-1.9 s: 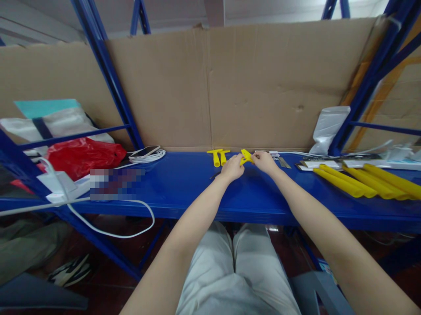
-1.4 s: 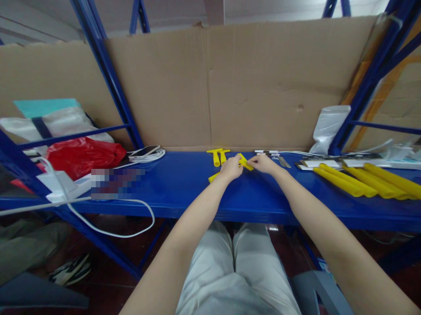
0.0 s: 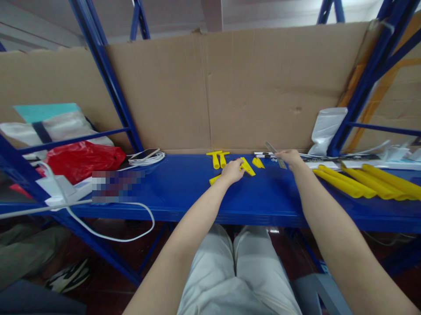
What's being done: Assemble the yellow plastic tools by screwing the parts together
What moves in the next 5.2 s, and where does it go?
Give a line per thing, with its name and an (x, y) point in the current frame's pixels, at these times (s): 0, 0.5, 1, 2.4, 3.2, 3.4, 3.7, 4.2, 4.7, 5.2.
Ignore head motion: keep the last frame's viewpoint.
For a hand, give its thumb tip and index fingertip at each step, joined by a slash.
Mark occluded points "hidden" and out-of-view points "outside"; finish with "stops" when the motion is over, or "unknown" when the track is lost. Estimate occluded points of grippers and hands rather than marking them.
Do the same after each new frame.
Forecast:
metal scraper blade: (272, 148) (247, 156) stops
left hand: (243, 170)/(244, 163) (244, 170)/(244, 157) (244, 170)/(245, 155) (242, 165)/(247, 152) (245, 166)/(250, 149) (246, 166)/(250, 150) (246, 166)/(251, 150) (245, 165)/(249, 156) stops
right hand: (272, 154)/(275, 156) (249, 164)/(254, 164) (250, 165)/(254, 165) (253, 162)/(254, 161) (253, 161)/(253, 161) (254, 162)/(253, 162) (255, 162)/(253, 162) (256, 162)/(257, 163) (251, 164)/(255, 165) (250, 165)/(255, 166)

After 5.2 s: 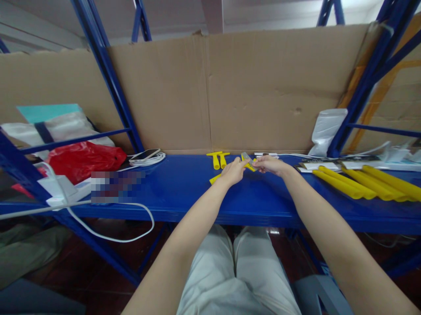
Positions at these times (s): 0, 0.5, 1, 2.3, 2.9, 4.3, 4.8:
yellow plastic clamp plate: hidden hidden hidden (260, 163) (271, 157) (253, 165) (253, 165)
metal scraper blade: (248, 159) (258, 166) (258, 166) (254, 165) (254, 164) hidden hidden
left hand: (244, 169)/(249, 160) (250, 172)/(257, 164) (250, 172)/(256, 164) (247, 171)/(252, 162) (247, 170)/(252, 162) (250, 163)/(248, 171) (251, 167)/(249, 161)
right hand: (250, 165)/(255, 167) (252, 160)/(254, 162) (256, 158)/(254, 161) (266, 167)/(265, 165) (274, 148)/(271, 150) (248, 161)/(249, 160) (248, 160)/(249, 159)

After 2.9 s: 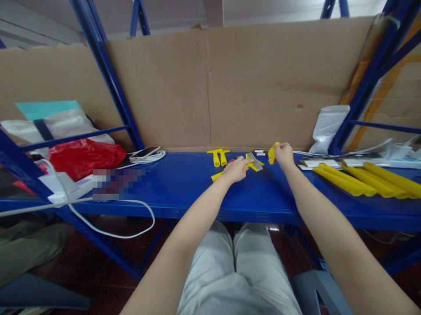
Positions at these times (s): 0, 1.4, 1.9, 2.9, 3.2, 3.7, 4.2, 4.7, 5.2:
yellow plastic clamp plate: (272, 154) (253, 163) (253, 163) (253, 161) (251, 160) (253, 160) (253, 162) (253, 165) (254, 166)
left hand: (247, 168)/(252, 160) (250, 160)/(248, 169) (251, 165)/(249, 158) (253, 169)/(249, 164) (251, 169)/(248, 164) (251, 167)/(252, 159) (251, 169)/(251, 161) (252, 172)/(252, 165) (252, 174)/(253, 166)
right hand: (275, 145)/(272, 147) (248, 158)/(250, 157) (249, 158)/(249, 156) (249, 160)/(245, 159) (249, 164)/(246, 161) (253, 158)/(250, 157) (279, 163)/(273, 159) (275, 161)/(272, 157) (269, 164)/(270, 165)

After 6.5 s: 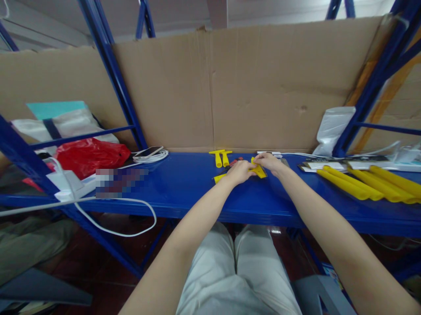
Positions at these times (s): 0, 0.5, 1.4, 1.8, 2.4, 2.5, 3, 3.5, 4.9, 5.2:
yellow T-shaped scraper handle: (255, 170) (254, 169) (250, 165) (250, 163) (252, 164) (254, 167) (247, 175) (247, 175) (247, 175) (245, 164)
yellow plastic clamp plate: (259, 169) (257, 168) (254, 163) (254, 162) (257, 164) (258, 166) (259, 174) (259, 175) (259, 174) (254, 161)
left hand: (255, 174)/(257, 169) (253, 172)/(255, 167) (249, 169)/(250, 157) (244, 166)/(248, 157) (246, 167)/(252, 159) (248, 169)/(254, 162) (251, 177)/(256, 173) (250, 178)/(256, 173) (250, 177)/(257, 171) (247, 167)/(253, 159)
right hand: (254, 161)/(254, 161) (252, 162)/(251, 154) (250, 160)/(252, 161) (251, 159)/(251, 160) (276, 159)/(275, 150) (279, 163)/(278, 153) (281, 164)/(277, 159) (280, 163)/(277, 158) (272, 165)/(270, 164) (271, 167)/(269, 164)

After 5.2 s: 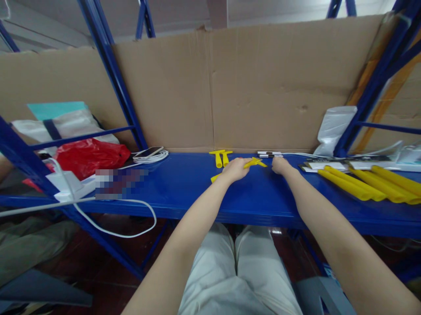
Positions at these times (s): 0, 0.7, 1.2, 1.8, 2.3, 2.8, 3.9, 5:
yellow T-shaped scraper handle: (246, 164) (232, 172) stops
yellow plastic clamp plate: (255, 161) (238, 150) (242, 155) (241, 155) (241, 153) (241, 152) (230, 149) (231, 149)
left hand: (248, 167)/(254, 159) (242, 157)/(242, 158) (245, 163)/(245, 164) (247, 164)/(246, 165) (247, 160)/(248, 158) (247, 160)/(248, 158) (236, 153)/(235, 153) (238, 153)/(236, 153)
right hand: (271, 167)/(270, 164) (260, 155)/(260, 153) (252, 162)/(252, 158) (250, 161)/(251, 156) (250, 155)/(252, 152) (250, 153)/(252, 150) (241, 164)/(239, 156) (245, 169)/(242, 162)

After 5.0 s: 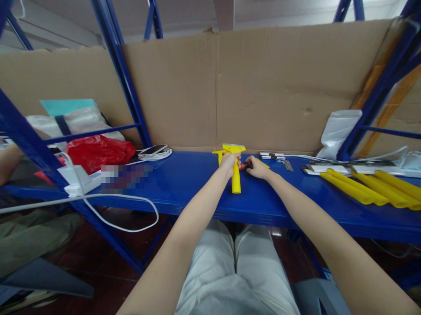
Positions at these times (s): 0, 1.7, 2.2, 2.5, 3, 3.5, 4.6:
yellow plastic clamp plate: (234, 149) (235, 159) stops
red and black screwdriver: (245, 165) hidden (276, 146) (276, 146) (276, 146) (275, 146) (272, 145)
left hand: (240, 153)/(238, 153) (240, 164)/(240, 162) stops

